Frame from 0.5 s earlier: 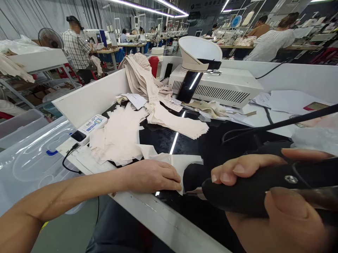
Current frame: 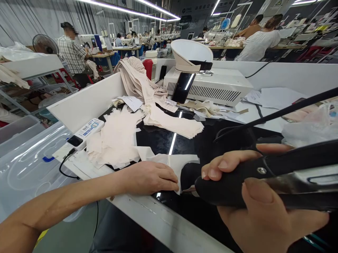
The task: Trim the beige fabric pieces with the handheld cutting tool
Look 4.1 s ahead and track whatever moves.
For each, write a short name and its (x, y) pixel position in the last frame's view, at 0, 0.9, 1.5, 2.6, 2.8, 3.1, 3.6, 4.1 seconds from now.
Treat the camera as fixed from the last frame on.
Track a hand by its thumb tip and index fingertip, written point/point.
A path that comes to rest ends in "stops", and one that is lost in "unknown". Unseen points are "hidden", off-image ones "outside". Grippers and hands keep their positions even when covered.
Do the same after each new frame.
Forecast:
black handheld cutting tool: (277, 179) (277, 179) (285, 185) outside outside outside outside outside
beige fabric piece: (167, 162) (167, 162) (168, 167) (159, 180) (158, 179) stops
left hand: (169, 183)/(178, 193) (170, 182)/(177, 191) (168, 182)/(174, 186) (198, 194)/(198, 189) (193, 191)/(193, 183) (192, 192)/(193, 182) (192, 191)/(195, 181) (189, 189)/(193, 179)
right hand: (232, 162)/(255, 148) (231, 162)/(250, 148) (228, 170)/(246, 154) (254, 150)/(301, 150) (253, 152)/(297, 158) (254, 151)/(293, 155) (257, 149)/(285, 152) (269, 147)/(292, 145)

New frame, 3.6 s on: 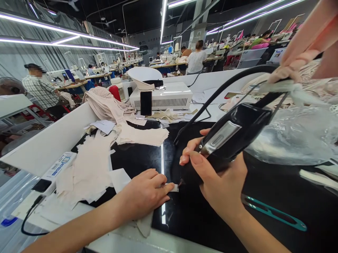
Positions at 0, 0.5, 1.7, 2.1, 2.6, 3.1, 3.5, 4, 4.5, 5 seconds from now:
black handheld cutting tool: (226, 138) (229, 137) (231, 142) (235, 144) (237, 145) (240, 144) (237, 144) (228, 147) (226, 143) (231, 145)
beige fabric piece: (139, 196) (139, 195) (140, 195) (145, 201) (147, 202) (146, 200) (146, 199) (145, 199) (151, 203) (148, 201)
left hand: (171, 196)/(172, 185) (169, 196)/(170, 184) (170, 197)/(171, 184) (158, 194)/(161, 194) (157, 194)/(160, 198) (172, 194)/(173, 198) (163, 195)/(163, 200) (161, 195)/(164, 201) (168, 200)/(172, 203) (163, 198)/(169, 203)
right hand: (182, 146)/(201, 143) (186, 143)/(202, 137) (184, 148)/(202, 141) (186, 152)/(204, 142) (190, 151)/(209, 140) (183, 149)/(209, 140) (184, 152)/(209, 141) (183, 149)/(205, 139) (178, 149)/(200, 139) (182, 147)/(205, 139)

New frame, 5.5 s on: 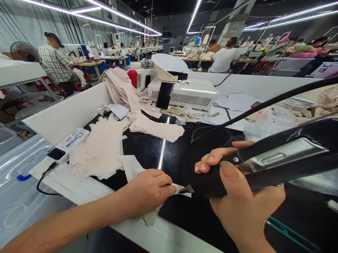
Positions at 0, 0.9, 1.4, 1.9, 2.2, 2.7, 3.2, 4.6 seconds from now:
black handheld cutting tool: (277, 158) (273, 166) (273, 186) (268, 191) (260, 189) (241, 158) (231, 162) (239, 155)
left hand: (168, 188)/(169, 192) (149, 186)/(162, 185) (148, 188)/(156, 192) (171, 217)/(168, 187) (174, 232)/(170, 191) (175, 235)/(171, 193) (172, 233)/(171, 194) (173, 236)/(171, 201)
right hand: (208, 151)/(233, 146) (210, 157)/(241, 152) (202, 166)/(236, 161) (208, 169)/(235, 164) (214, 168)/(236, 160) (191, 148)/(215, 143) (190, 150)/(219, 142) (187, 146)/(217, 139)

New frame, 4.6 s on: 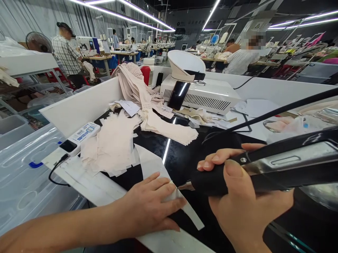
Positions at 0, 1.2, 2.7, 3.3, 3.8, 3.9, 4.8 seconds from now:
black handheld cutting tool: (272, 165) (274, 164) (275, 190) (275, 191) (267, 193) (263, 192) (246, 176)
beige fabric piece: (162, 181) (163, 184) (155, 181) (153, 179) (153, 177) stops
left hand: (182, 233)/(182, 200) (175, 216)/(178, 195) (151, 178)/(150, 191) (175, 201)/(175, 202) (175, 199)/(176, 197) stops
right hand: (212, 150)/(245, 147) (206, 149)/(237, 146) (228, 169)/(250, 165) (234, 173)/(251, 165) (227, 176)/(246, 164) (230, 174)/(247, 163) (225, 158)/(242, 152)

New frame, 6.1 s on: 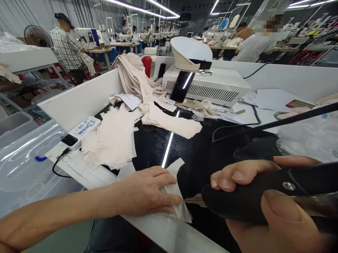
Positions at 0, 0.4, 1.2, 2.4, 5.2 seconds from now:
black handheld cutting tool: (288, 199) (285, 191) (281, 184) (261, 172) hidden
beige fabric piece: (158, 188) (159, 191) (167, 211) (158, 204) (171, 134)
left hand: (176, 211)/(179, 199) (178, 216)/(180, 203) (185, 204)/(178, 192) (169, 196)/(172, 190) (168, 116)/(157, 124)
right hand: (249, 175)/(268, 161) (231, 165)/(271, 155) (252, 169)/(278, 154) (213, 157)/(252, 145) (167, 132)/(166, 141)

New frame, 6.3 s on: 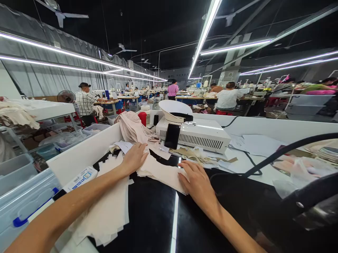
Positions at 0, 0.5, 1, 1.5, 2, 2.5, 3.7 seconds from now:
beige fabric piece: (106, 200) (106, 200) (106, 200) (106, 200) (100, 199) (128, 224) outside
left hand: (147, 153)/(148, 147) (153, 166)/(156, 162) (114, 171)/(109, 173) (120, 168)/(116, 169) (120, 164)/(118, 164) (137, 196)/(137, 189) (171, 230)/(153, 231)
right hand: (175, 172)/(176, 166) (169, 183)/(170, 176) (168, 193)/(159, 188) (163, 200)/(158, 198) (153, 209)/(151, 205) (149, 201)/(141, 216) outside

